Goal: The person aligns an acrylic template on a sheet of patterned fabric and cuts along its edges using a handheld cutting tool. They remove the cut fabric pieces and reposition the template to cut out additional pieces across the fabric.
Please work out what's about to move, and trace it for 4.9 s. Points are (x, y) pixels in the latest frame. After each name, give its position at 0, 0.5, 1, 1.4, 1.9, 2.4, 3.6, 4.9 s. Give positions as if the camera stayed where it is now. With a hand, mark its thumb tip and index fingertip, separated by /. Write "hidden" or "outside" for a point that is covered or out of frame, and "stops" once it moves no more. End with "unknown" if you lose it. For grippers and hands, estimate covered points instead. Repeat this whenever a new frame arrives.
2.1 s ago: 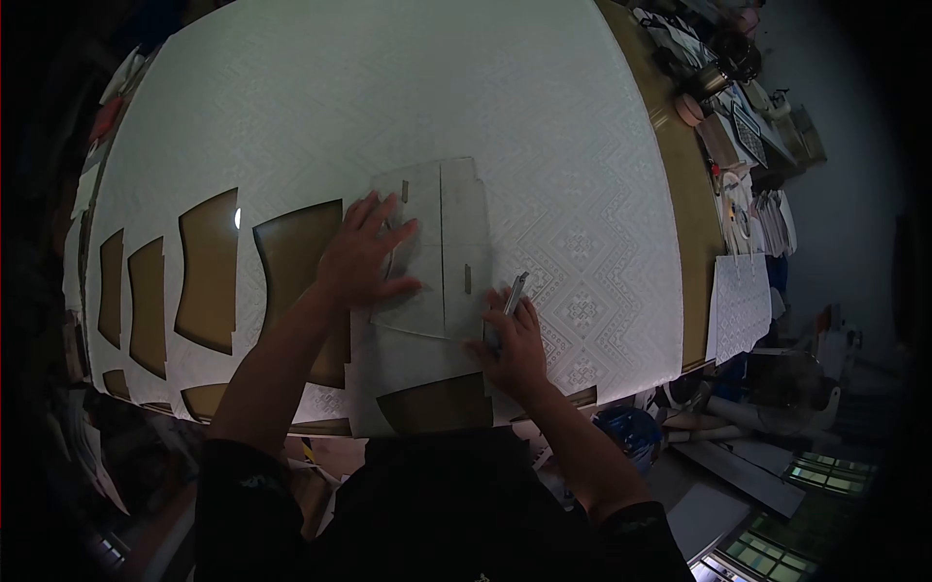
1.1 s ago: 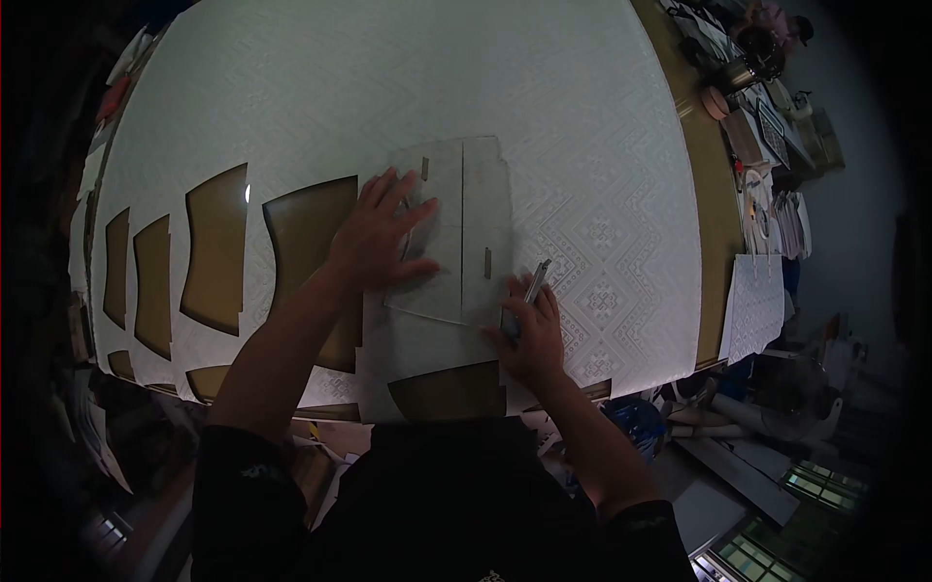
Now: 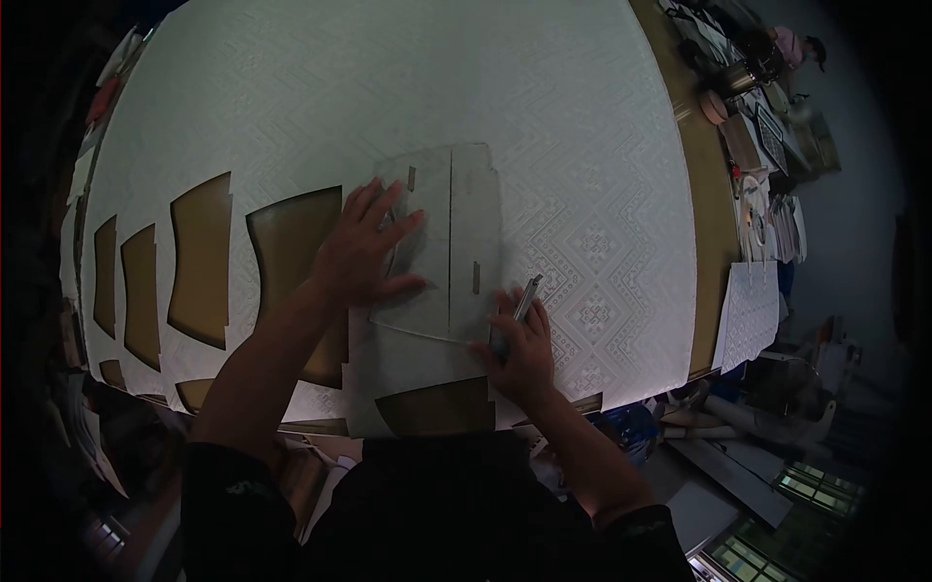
metal cutting knife: (524, 301) (524, 299) (526, 301) (512, 369) (530, 365) (517, 355) (514, 383) (502, 358)
right hand: (476, 346)/(494, 320) (476, 345)/(495, 322) (478, 347)/(496, 324) (494, 403)/(495, 383) (524, 371)/(528, 361) (508, 366)/(509, 354) (502, 386)/(507, 373) (494, 349)/(504, 345)

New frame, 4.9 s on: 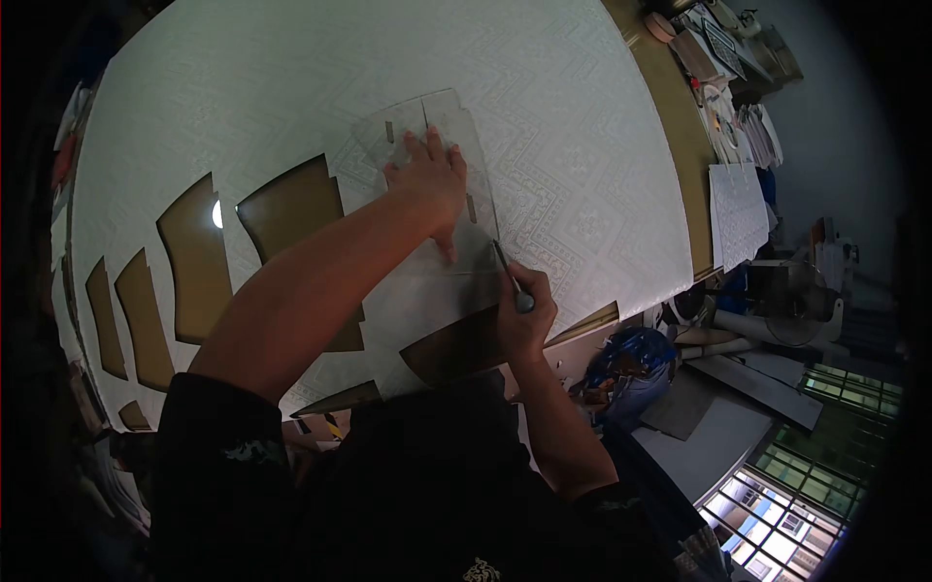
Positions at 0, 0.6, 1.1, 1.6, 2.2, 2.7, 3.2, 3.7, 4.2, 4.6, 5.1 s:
metal cutting knife: (513, 279) (544, 239) (541, 232) (535, 239) (531, 248) (528, 256) (493, 123) (498, 90) (498, 104) (489, 112) (476, 93)
right hand: (503, 273)/(512, 267) (536, 241)/(536, 230) (535, 241)/(534, 232) (531, 248)/(527, 235) (522, 243)/(528, 241) (511, 243)/(523, 240) (480, 121)/(489, 118) (495, 98)/(492, 93) (492, 109)/(492, 103) (477, 109)/(485, 107) (466, 92)/(474, 86)

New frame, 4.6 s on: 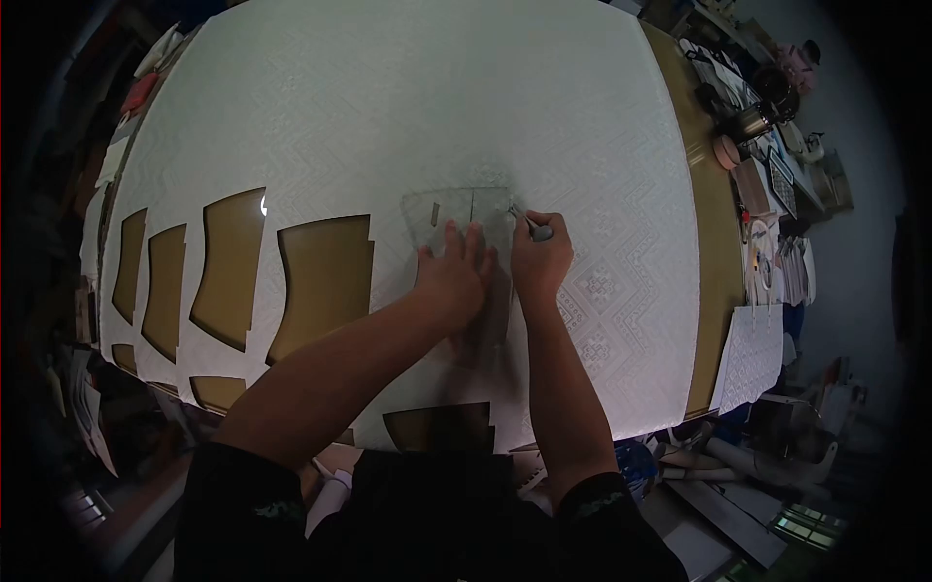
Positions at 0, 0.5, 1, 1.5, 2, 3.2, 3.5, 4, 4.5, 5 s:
clear acrylic template: (459, 274) (456, 273) (462, 264) (458, 265) (460, 261) (452, 271) (451, 274) (530, 289) (578, 335) (574, 327)
metal cutting knife: (532, 224) (525, 201) (527, 166) (428, 178) (396, 163) (458, 193) (586, 293) (567, 330) (606, 377) (604, 374)
cut piece of white patterned fabric: hidden hidden hidden hidden hidden hidden hidden (499, 343) (449, 338) (345, 333)
left hand: (451, 347)/(486, 249) (451, 348)/(485, 246) (479, 289)/(483, 253) (479, 286)/(484, 252) (490, 283)/(489, 257) (487, 279)/(491, 259) (444, 350)/(436, 279) (485, 340)/(463, 292) (464, 288)/(421, 251) (379, 266)/(371, 259)
right hand: (521, 218)/(530, 217) (516, 197)/(526, 193) (526, 179)/(524, 172) (428, 189)/(424, 181) (407, 173)/(397, 171) (455, 200)/(440, 188) (582, 305)/(576, 290) (537, 363)/(546, 343) (562, 394)/(587, 372) (568, 385)/(584, 362)

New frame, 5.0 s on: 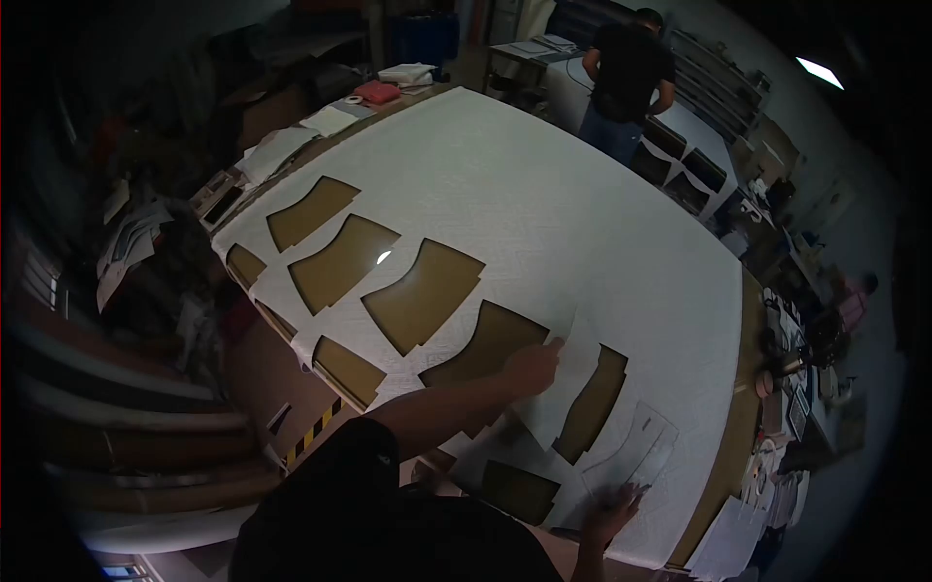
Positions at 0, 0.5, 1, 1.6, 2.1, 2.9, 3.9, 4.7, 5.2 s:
metal cutting knife: (635, 498) (634, 497) (638, 492) (662, 506) (657, 501) stops
cut piece of white patterned fabric: (556, 381) (463, 270) (452, 284) (466, 290) stops
left hand: (558, 362)/(551, 356) (448, 258)/(439, 237) (433, 296)/(425, 277) (614, 475)/(634, 442) (621, 466)/(640, 434) (621, 467)/(641, 434) unknown
right hand: (606, 500)/(625, 486) (609, 498)/(624, 486) (606, 494)/(624, 485) (629, 520)/(647, 510) (624, 518)/(644, 506) stops

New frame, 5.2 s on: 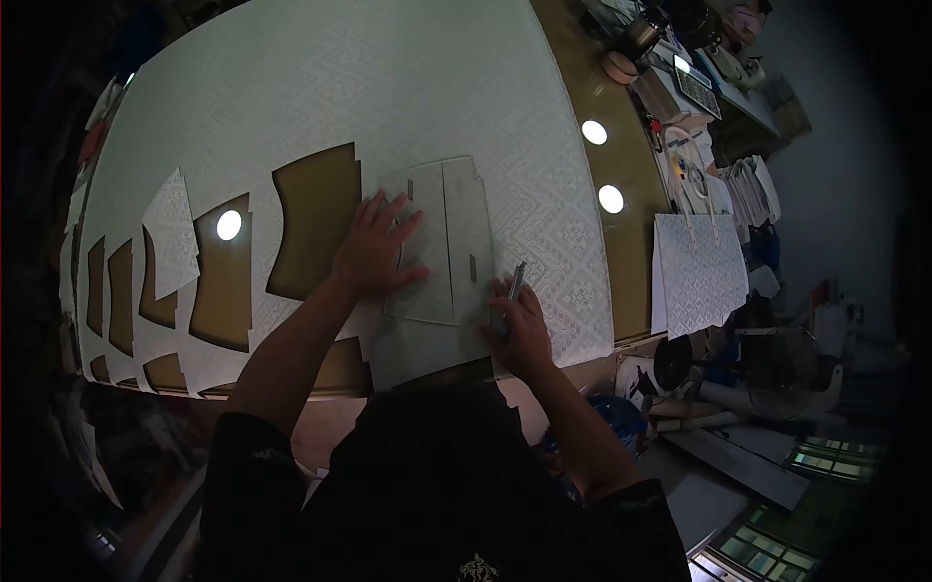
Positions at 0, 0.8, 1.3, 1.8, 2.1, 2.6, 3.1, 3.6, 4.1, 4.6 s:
metal cutting knife: (515, 285) (514, 288) (516, 286) (516, 286) (516, 285) (515, 287) (504, 290) (504, 289) (511, 307) (537, 340)

